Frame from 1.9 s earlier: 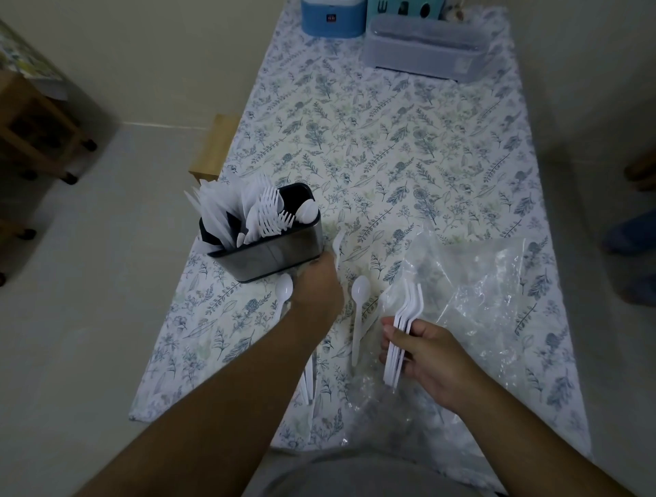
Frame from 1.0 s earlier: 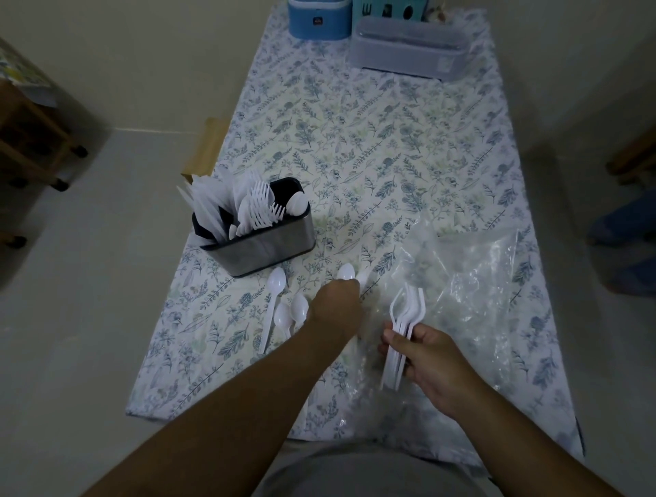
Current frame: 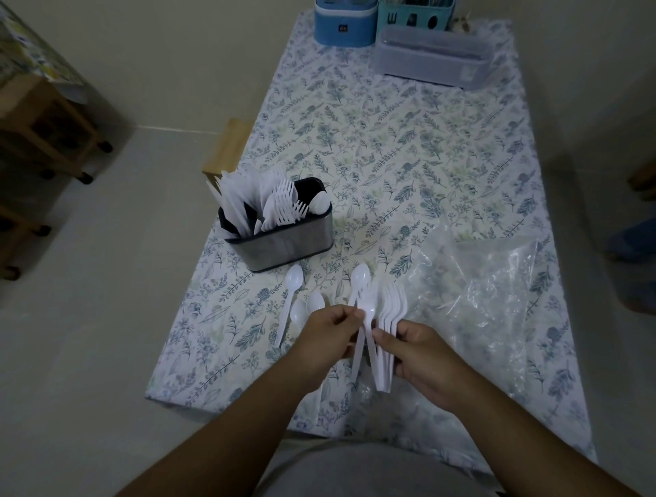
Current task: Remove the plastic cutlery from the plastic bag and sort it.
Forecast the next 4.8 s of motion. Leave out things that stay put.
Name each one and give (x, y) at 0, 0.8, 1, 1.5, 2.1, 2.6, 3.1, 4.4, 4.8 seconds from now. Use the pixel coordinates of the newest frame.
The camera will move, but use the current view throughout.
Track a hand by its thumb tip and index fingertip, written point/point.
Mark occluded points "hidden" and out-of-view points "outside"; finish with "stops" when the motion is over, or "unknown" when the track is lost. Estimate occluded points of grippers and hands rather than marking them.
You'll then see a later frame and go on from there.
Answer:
bunch of white plastic forks: (387, 334) (374, 325) (367, 324) (356, 319) (283, 186) (287, 199) stops
white plastic spoon: (289, 300) (289, 300) (289, 300) (289, 300) (289, 300) (289, 300) (289, 300) (293, 318) hidden
white plastic spoon: (299, 316) (299, 316) (299, 316) (299, 316) (299, 316) (299, 316) (299, 316) (376, 312) (385, 319)
white plastic spoon: (317, 303) (317, 303) (317, 303) (317, 303) (317, 303) (317, 303) (317, 303) (372, 314) (383, 320)
left hand: (362, 312)/(367, 325) (365, 315)/(362, 314) (372, 325)/(358, 312) (350, 318)/(355, 307) (267, 184)/(279, 166) (266, 209)/(271, 206) (278, 318)/(273, 318) (298, 335)/(288, 329) (374, 336)/(378, 334)
right hand: (375, 332)/(364, 331) (358, 339)/(365, 349) (366, 337)/(357, 350) (358, 324)/(348, 332) (276, 187)/(277, 179) (297, 203)/(298, 186) (343, 294)/(334, 285) (372, 309)/(358, 321) (374, 312)/(361, 322)

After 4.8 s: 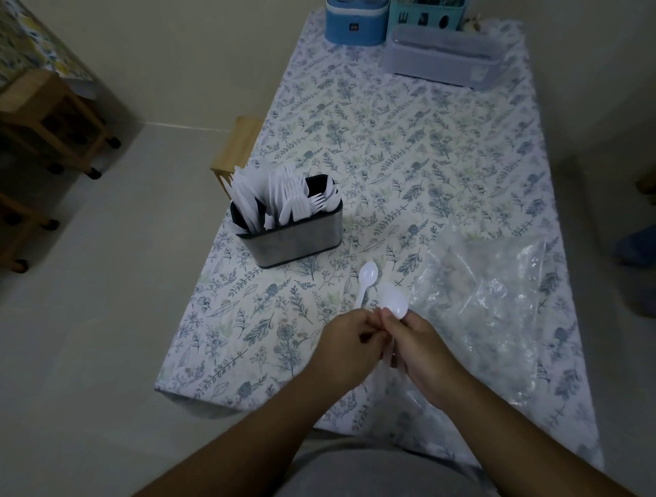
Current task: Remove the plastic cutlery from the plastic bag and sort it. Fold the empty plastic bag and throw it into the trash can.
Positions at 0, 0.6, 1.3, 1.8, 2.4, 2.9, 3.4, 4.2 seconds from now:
white plastic spoon: (394, 316) (437, 338) (373, 293) (321, 130) (320, 177) stops
white plastic spoon: (394, 316) (444, 336) (375, 287) (303, 95) hidden hidden hidden hidden
white plastic spoon: (363, 289) (403, 297) (374, 291) (317, 123) hidden hidden hidden hidden
clear plastic bag: (468, 333) (468, 333) (468, 333) (468, 333) (468, 333) (459, 355) (440, 352) (443, 351)
left hand: (383, 333)/(387, 330) (390, 315)/(392, 291) (366, 273)/(376, 278) (301, 115)/(312, 96) (364, 225)/(374, 215) (420, 346)/(415, 294) (431, 341)/(420, 252) (409, 290)/(391, 272)
right hand: (382, 309)/(370, 319) (431, 320)/(418, 324) (372, 282)/(368, 261) (312, 126)/(321, 97) (364, 204)/(355, 186) (473, 356)/(473, 325) (459, 340)/(484, 283) (511, 328)/(527, 312)

